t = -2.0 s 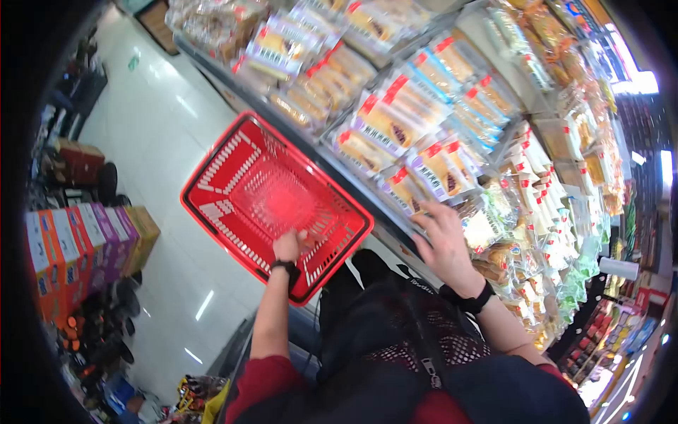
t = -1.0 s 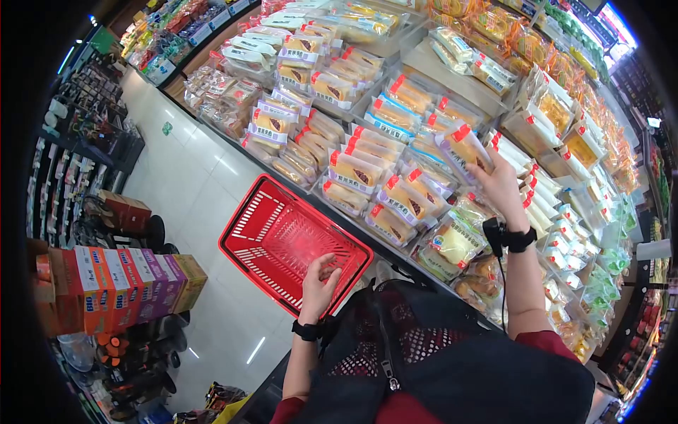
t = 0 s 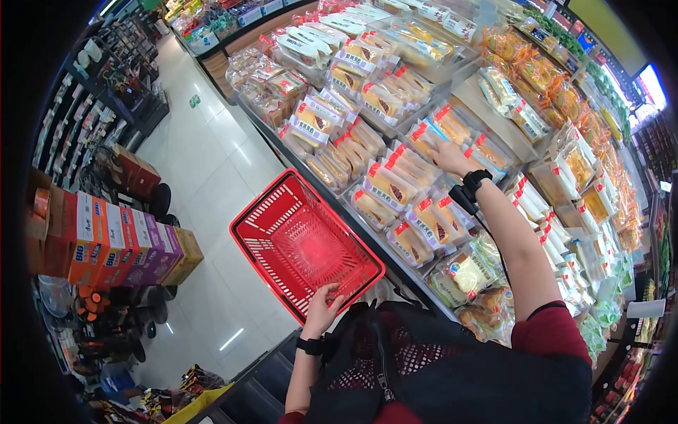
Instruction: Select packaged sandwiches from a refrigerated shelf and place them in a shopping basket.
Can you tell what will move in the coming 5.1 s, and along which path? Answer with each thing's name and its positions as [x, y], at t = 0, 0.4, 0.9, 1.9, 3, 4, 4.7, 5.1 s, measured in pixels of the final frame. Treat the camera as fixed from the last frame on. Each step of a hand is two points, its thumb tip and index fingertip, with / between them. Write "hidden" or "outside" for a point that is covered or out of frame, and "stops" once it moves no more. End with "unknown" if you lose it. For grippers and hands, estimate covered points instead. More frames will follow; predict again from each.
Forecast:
red plastic shopping basket: [307, 246] [307, 246] [307, 248] [309, 251] [323, 273] [355, 299] stops
left hand: [342, 297]/[335, 286] [335, 299]/[329, 288] [330, 318]/[324, 307] [340, 321]/[330, 306] [353, 337]/[351, 328] [381, 365]/[382, 355] [379, 367]/[380, 353] [384, 360]/[379, 349]
right hand: [429, 154]/[431, 153] [433, 157]/[428, 148] [443, 260]/[443, 251] [493, 337]/[494, 332] [496, 354]/[498, 350] [463, 368]/[464, 365] [479, 396]/[481, 394] [518, 377]/[520, 375]

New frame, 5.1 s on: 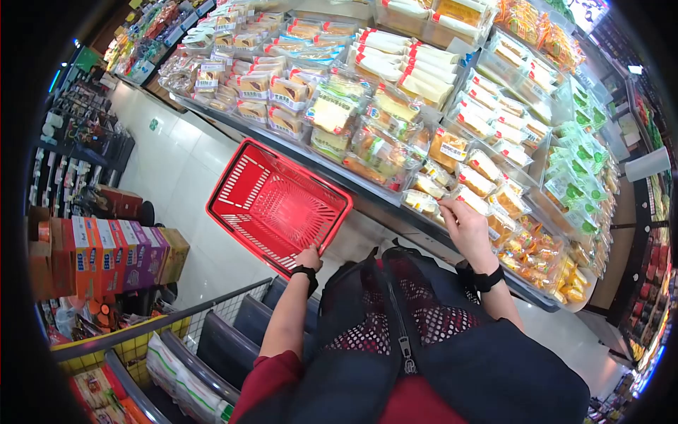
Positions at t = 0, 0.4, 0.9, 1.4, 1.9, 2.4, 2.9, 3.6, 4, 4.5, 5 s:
red plastic shopping basket: [280, 207] [279, 208] [290, 212] [303, 220] [300, 215] stops
green-label sandwich pack: [381, 148] [381, 148] [381, 148] [381, 148] [395, 147] [318, 222] [331, 242] [310, 245] [310, 245] hidden hidden
green-label sandwich pack: [366, 170] [366, 170] [366, 170] [366, 170] [366, 170] [366, 170] [360, 166] [366, 162] [324, 213] [331, 244] [330, 243]
green-label sandwich pack: hidden hidden hidden hidden hidden [374, 145] [374, 145] [374, 145] [374, 145] [371, 152] [354, 147]
left hand: [320, 261]/[313, 249] [324, 249]/[317, 240] [339, 260]/[335, 249] [361, 269]/[353, 257] [356, 245]/[348, 230] [311, 232]/[317, 223] [333, 247]/[333, 249] [339, 218]/[337, 214] [319, 224]/[326, 203] [327, 247]/[328, 247] [331, 247]/[314, 248]
right hand: [442, 210]/[443, 207] [472, 195]/[472, 190] [467, 195]/[467, 191] [405, 171]/[409, 149] [404, 144]/[407, 140] [384, 179]/[382, 159] [370, 182]/[366, 158] [377, 169]/[380, 166] [353, 203]/[347, 197] [387, 166]/[387, 148] [378, 159]/[377, 153]

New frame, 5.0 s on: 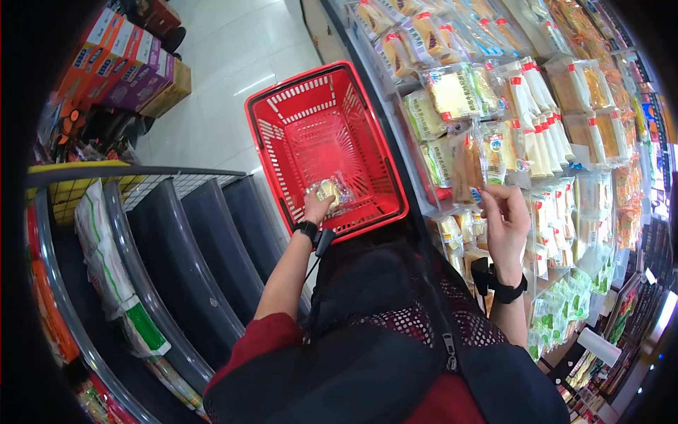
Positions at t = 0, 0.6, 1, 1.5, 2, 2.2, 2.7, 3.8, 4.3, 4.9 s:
green-label sandwich pack: [332, 192] [344, 186] [352, 182] [352, 182] [352, 182] [352, 182] hidden hidden hidden hidden
green-label sandwich pack: [469, 163] [337, 191] [332, 197] hidden hidden hidden hidden hidden hidden hidden
green-label sandwich pack: [495, 154] [484, 155] [477, 164] [354, 205] [321, 193] [326, 190] hidden hidden hidden hidden
green-label sandwich pack: [513, 145] [513, 145] [513, 145] [513, 145] [503, 152] [480, 164] [349, 189] [319, 191] hidden hidden
green-label sandwich pack: hidden [455, 157] [455, 157] [455, 157] [455, 157] [455, 157] [455, 157] [384, 204] [344, 192] hidden
green-label sandwich pack: hidden hidden hidden hidden hidden hidden hidden [452, 159] [451, 162] [414, 185]
left hand: [331, 197]/[313, 185] [331, 187]/[328, 181] [322, 188]/[308, 179] [348, 193]/[353, 186] [310, 193]/[303, 188] [327, 187]/[313, 174] [340, 188]/[340, 179] [371, 201]/[372, 189] [332, 198]/[321, 185] [364, 196]/[380, 188]
right hand: [482, 197]/[486, 191] [497, 181]/[511, 167] [496, 189]/[501, 188] [487, 179]/[496, 164] [518, 173]/[525, 170] [505, 184]/[511, 185] [475, 198]/[482, 178] [434, 196]/[442, 177] [464, 181]/[475, 173] [443, 207]/[448, 201]

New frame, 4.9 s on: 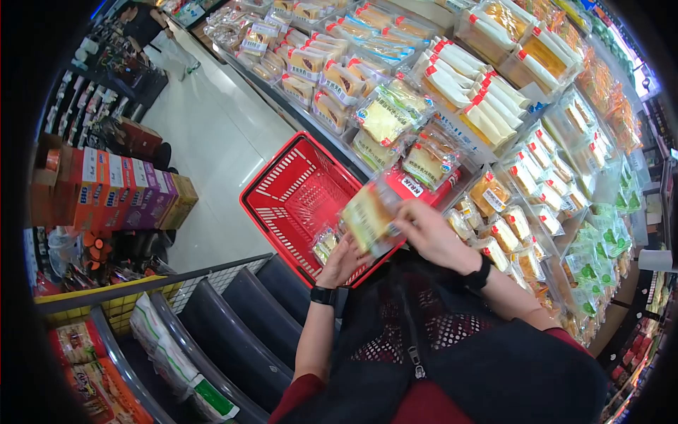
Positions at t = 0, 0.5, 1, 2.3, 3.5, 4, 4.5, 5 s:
green-label sandwich pack: [372, 217] [341, 251] [341, 256] hidden hidden hidden hidden hidden
green-label sandwich pack: [386, 117] [389, 117] [384, 161] [379, 142] stops
green-label sandwich pack: [429, 162] [429, 162] hidden [439, 171] [342, 249] [340, 246] hidden hidden
green-label sandwich pack: hidden hidden [438, 149] [438, 149] [430, 151] [420, 152] [351, 230] [343, 240]
left hand: [343, 242]/[360, 229] [342, 262]/[339, 260] [335, 253]/[331, 243] [350, 235]/[341, 227] [323, 253]/[324, 256] [339, 249]/[322, 241] [341, 231]/[337, 228] [355, 237]/[341, 229]
right hand: [397, 226]/[400, 219] [415, 128]/[426, 111] [403, 174]/[407, 170] [439, 169]/[438, 149] [447, 147]/[444, 137] [439, 161]/[432, 155] [405, 143]/[409, 126] [400, 156]/[399, 146]

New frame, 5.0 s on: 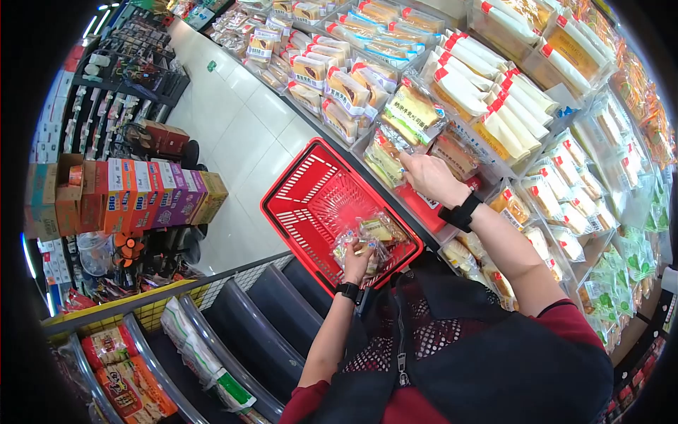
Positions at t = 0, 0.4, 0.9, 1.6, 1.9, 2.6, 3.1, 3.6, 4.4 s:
green-label sandwich pack: [386, 157] [379, 199] [370, 247] [367, 249] [378, 239] hidden hidden hidden hidden
green-label sandwich pack: [413, 112] [413, 112] [412, 111] [412, 113] [404, 125] [371, 243] [365, 247] hidden hidden
green-label sandwich pack: [456, 155] [456, 155] [456, 155] [456, 155] [453, 154] [449, 154] [446, 160] [361, 246] [346, 262]
green-label sandwich pack: hidden [390, 154] [390, 154] [390, 154] [390, 154] [390, 154] [390, 154] [390, 154] [398, 138]
left hand: [370, 247]/[357, 238] [358, 243]/[375, 232] [366, 255]/[364, 253] [364, 256]/[358, 251] [364, 249]/[363, 243] [363, 257]/[361, 252] [366, 254]/[352, 245] [349, 252]/[355, 242] [335, 272]/[318, 264]
right hand: [408, 173]/[407, 162] [395, 227]/[399, 221] [439, 131]/[440, 105] [442, 116]/[446, 111] [417, 140]/[422, 136] [454, 164]/[459, 154] [464, 164]/[463, 165] [378, 252]/[373, 248] [405, 164]/[408, 157]

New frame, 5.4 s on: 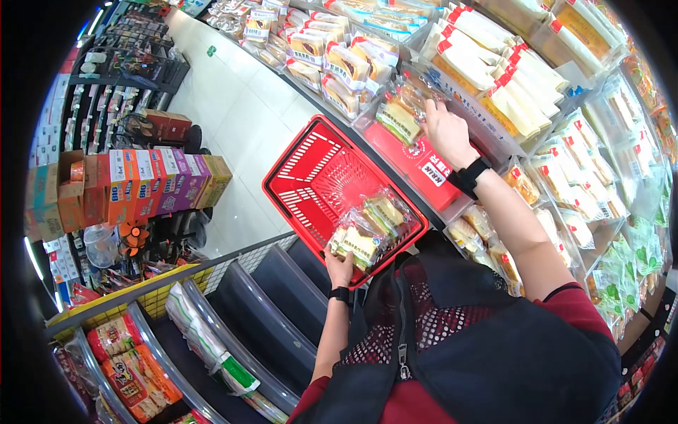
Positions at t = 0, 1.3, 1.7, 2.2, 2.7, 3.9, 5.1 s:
green-label sandwich pack: [403, 117] [376, 219] [387, 216] stops
green-label sandwich pack: hidden [415, 105] [413, 106] [362, 192] [358, 243] [311, 260] [311, 260]
green-label sandwich pack: hidden hidden hidden [419, 95] [418, 95] [345, 237] [399, 106]
left hand: [350, 251]/[328, 244] [359, 219]/[355, 212] [384, 235]/[374, 227] [346, 222]/[359, 206] [353, 250]/[335, 243] [363, 240]/[349, 216] [329, 260]/[323, 254]
right hand: [425, 120]/[429, 109] [411, 174]/[411, 168] [425, 112]/[429, 104] [387, 199]/[390, 195] [433, 106]/[434, 89] [376, 218]/[372, 174] [414, 132]/[414, 127]

